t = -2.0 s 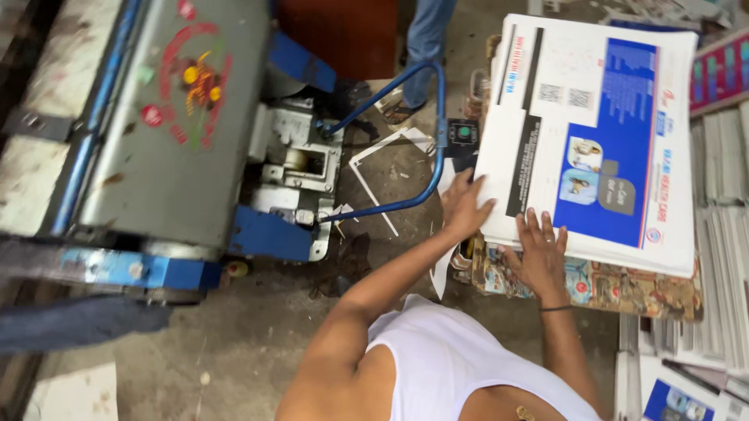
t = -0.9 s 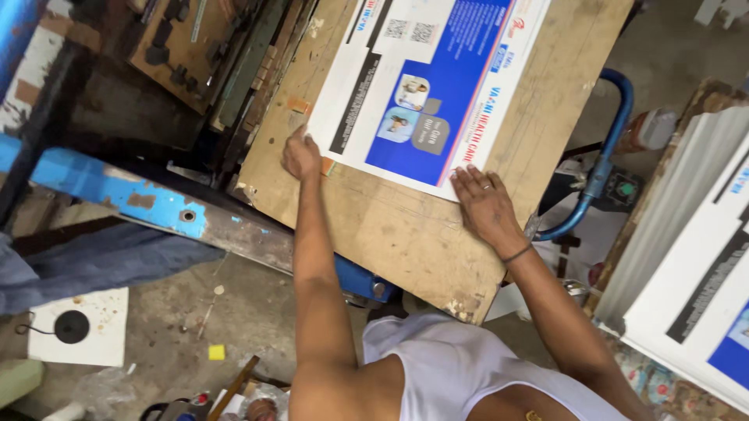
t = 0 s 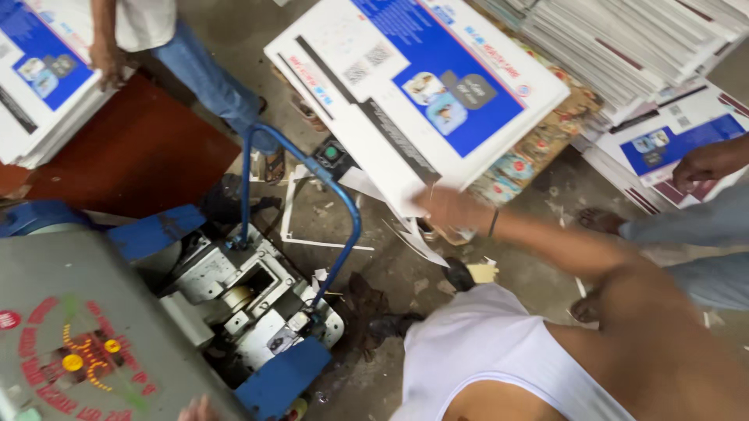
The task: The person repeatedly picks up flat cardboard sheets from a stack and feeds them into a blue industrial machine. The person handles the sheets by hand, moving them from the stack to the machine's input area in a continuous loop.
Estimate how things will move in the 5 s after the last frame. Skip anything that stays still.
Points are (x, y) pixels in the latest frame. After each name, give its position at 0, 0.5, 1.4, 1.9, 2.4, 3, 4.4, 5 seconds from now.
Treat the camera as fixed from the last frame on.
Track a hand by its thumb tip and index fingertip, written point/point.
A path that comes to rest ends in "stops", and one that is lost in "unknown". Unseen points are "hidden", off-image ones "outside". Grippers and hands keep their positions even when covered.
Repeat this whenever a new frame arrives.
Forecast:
blue and white printed cardboard sheet: (415, 88) (415, 88) (213, 246) (117, 308) hidden hidden hidden hidden
blue and white printed cardboard sheet: hidden hidden hidden hidden hidden hidden (374, 70) (451, 32)
left hand: (205, 387)/(191, 375) (402, 179)/(373, 170) (212, 377)/(202, 373) outside outside (421, 154)/(394, 146) outside (325, 214)/(312, 204)
right hand: (433, 210)/(421, 203) (454, 174)/(448, 134) (315, 263)/(285, 267) (319, 255)/(311, 250) (429, 239)/(419, 243) (461, 167)/(455, 127) (393, 141)/(385, 140) (485, 96)/(481, 66)

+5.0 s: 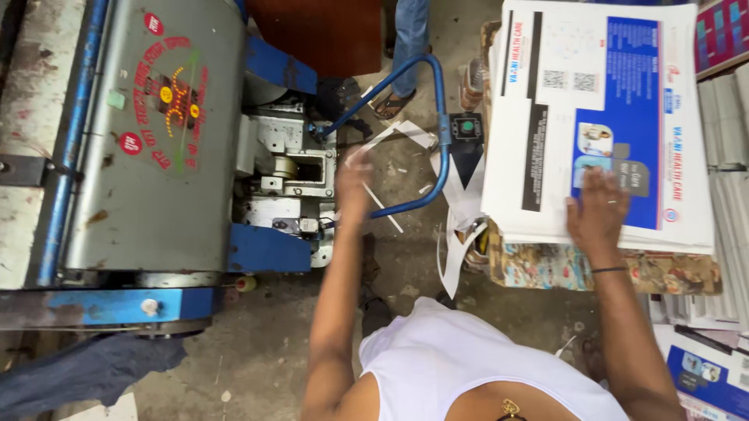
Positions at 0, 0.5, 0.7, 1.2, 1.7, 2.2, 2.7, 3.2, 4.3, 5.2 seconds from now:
blue and white printed cardboard sheet: (597, 126) (617, 128) (602, 142) (338, 69) (176, 90) hidden hidden hidden hidden hidden
blue and white printed cardboard sheet: hidden hidden (523, 123) (523, 123) (523, 123) (523, 123) (523, 123) (633, 127) (196, 109) hidden
left hand: (366, 169)/(365, 154) (525, 178)/(509, 140) (550, 177)/(555, 120) (262, 149)/(259, 138) (159, 195)/(145, 212) (122, 237)/(108, 226) (508, 190)/(490, 166) (578, 188)/(586, 143) (120, 205)/(114, 199) (525, 184)/(506, 163)
right hand: (573, 200)/(594, 175) (540, 237)/(561, 205) (562, 231)/(594, 208) (418, 165)/(398, 141) (321, 162)/(316, 153) (420, 260)/(408, 253) (648, 200)/(679, 181) (610, 240)/(640, 219) (373, 182)/(374, 180) (652, 221)/(659, 192)

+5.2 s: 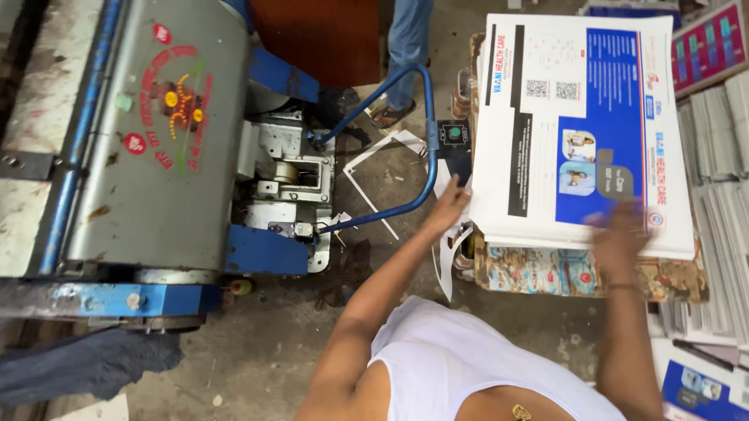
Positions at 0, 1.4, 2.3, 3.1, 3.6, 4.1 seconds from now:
blue and white printed cardboard sheet: hidden (573, 135) (573, 135) (498, 111) (267, 110) hidden
left hand: (474, 195)/(458, 174) (135, 203)/(124, 207) (465, 188)/(457, 165) (355, 167)/(363, 145) (188, 191)/(184, 185) (50, 258)/(51, 254)
right hand: (597, 231)/(604, 203) (307, 171)/(305, 166) (655, 196)/(687, 179) (495, 219)/(515, 192) (306, 172)/(291, 157) (388, 218)/(391, 216)

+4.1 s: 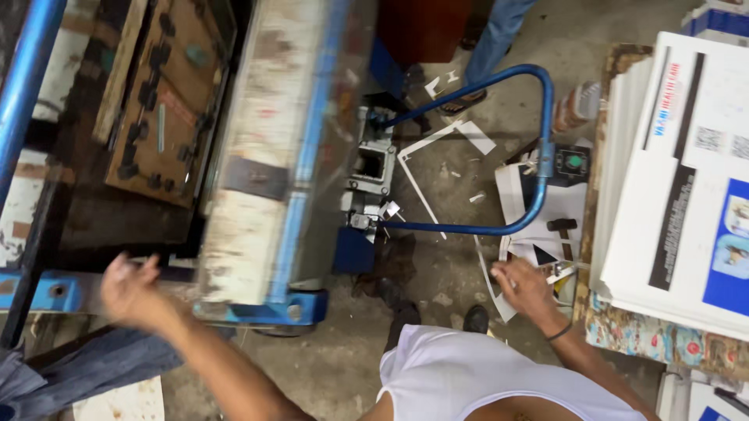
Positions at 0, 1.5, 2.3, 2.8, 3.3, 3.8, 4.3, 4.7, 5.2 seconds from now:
blue and white printed cardboard sheet: (693, 187) (561, 111) (275, 126) (275, 126) (275, 126) (275, 126) hidden hidden hidden
blue and white printed cardboard sheet: hidden (709, 190) (709, 190) (709, 190) (734, 189) (668, 160) (367, 98) (301, 102) hidden
left hand: (124, 269)/(124, 263) (402, 182)/(406, 162) (186, 215)/(184, 203) (351, 239)/(353, 225) (648, 263)/(634, 229) (580, 245)/(592, 221) (274, 179)/(270, 170) (205, 196)/(202, 188) (354, 238)/(353, 227)
right hand: (491, 271)/(494, 269) (580, 242)/(595, 209) (517, 235)/(521, 235) outside (672, 305)/(703, 274) (673, 289)/(713, 272) (428, 186)/(410, 166) (516, 211)/(518, 205) (618, 307)/(609, 298)

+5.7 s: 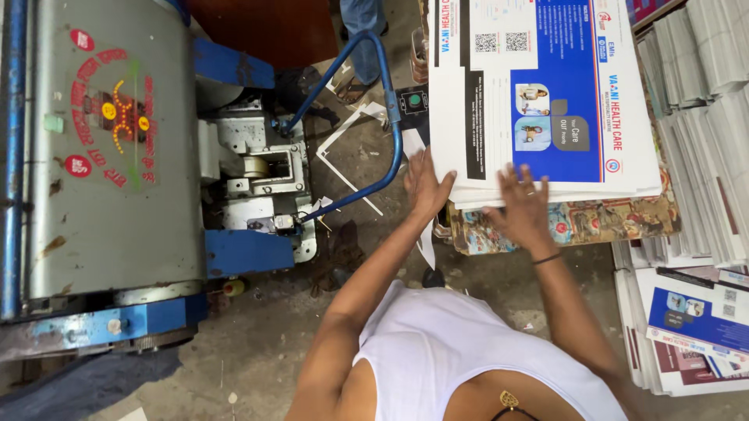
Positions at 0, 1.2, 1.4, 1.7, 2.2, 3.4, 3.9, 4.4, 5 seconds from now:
blue and white printed cardboard sheet: (538, 82) (198, 127) (153, 138) hidden hidden hidden hidden hidden hidden
blue and white printed cardboard sheet: hidden (537, 103) (537, 103) (537, 103) (537, 103) (280, 101) (188, 142) stops
blue and white printed cardboard sheet: hidden hidden hidden hidden hidden (566, 93) (566, 93) (566, 93) (539, 109)
left hand: (451, 168)/(427, 141) (133, 218)/(129, 212) (85, 239)/(85, 234) outside (390, 186)/(390, 164) (174, 202)/(169, 194) (80, 239)/(76, 231) (160, 268)/(167, 256) (479, 170)/(457, 143)
right hand: (489, 205)/(510, 168) (250, 178)/(238, 169) (304, 159)/(303, 154) (358, 229)/(357, 223) (605, 145)/(613, 123) (298, 169)/(276, 153) (305, 175)/(303, 171) (447, 227)/(439, 214) (504, 218)/(514, 184)

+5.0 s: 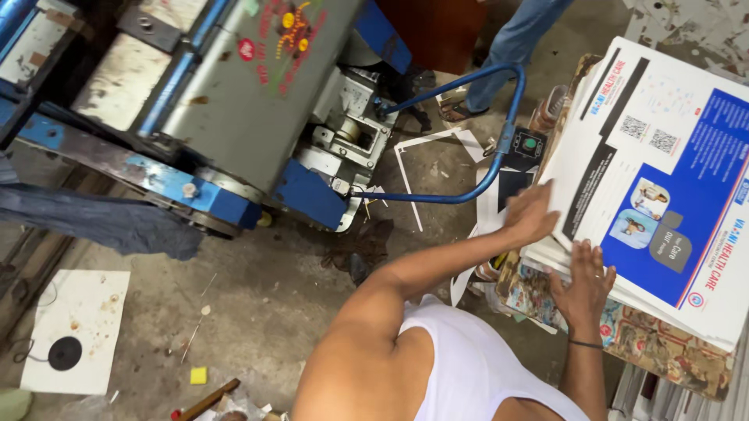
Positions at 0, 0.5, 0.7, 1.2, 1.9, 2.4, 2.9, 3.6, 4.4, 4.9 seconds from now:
blue and white printed cardboard sheet: (655, 187) (530, 81) (422, 24) (288, 8) (288, 8) (288, 8) (288, 8) hidden hidden hidden
blue and white printed cardboard sheet: hidden (651, 198) (651, 198) (651, 198) (651, 198) (679, 192) (594, 131) (317, 19) hidden hidden
blue and white printed cardboard sheet: hidden hidden hidden hidden hidden hidden (673, 211) (673, 211) (673, 211) (688, 183)
left hand: (557, 214)/(550, 179) (415, 118)/(429, 100) (315, 97)/(315, 83) (225, 100)/(225, 94) (328, 138)/(331, 122) (574, 222)/(565, 184) (456, 152)/(470, 125) (240, 106)/(241, 104) (375, 145)/(379, 129) (592, 209)/(587, 174)
right hand: (550, 269)/(578, 245) (534, 215)/(567, 195) (463, 151)/(448, 131) (399, 119)/(393, 106) (541, 262)/(543, 242) (567, 271)/(599, 249) (553, 238)/(589, 218) (413, 131)/(402, 117) (613, 257)/(613, 238) (577, 262)/(607, 237)

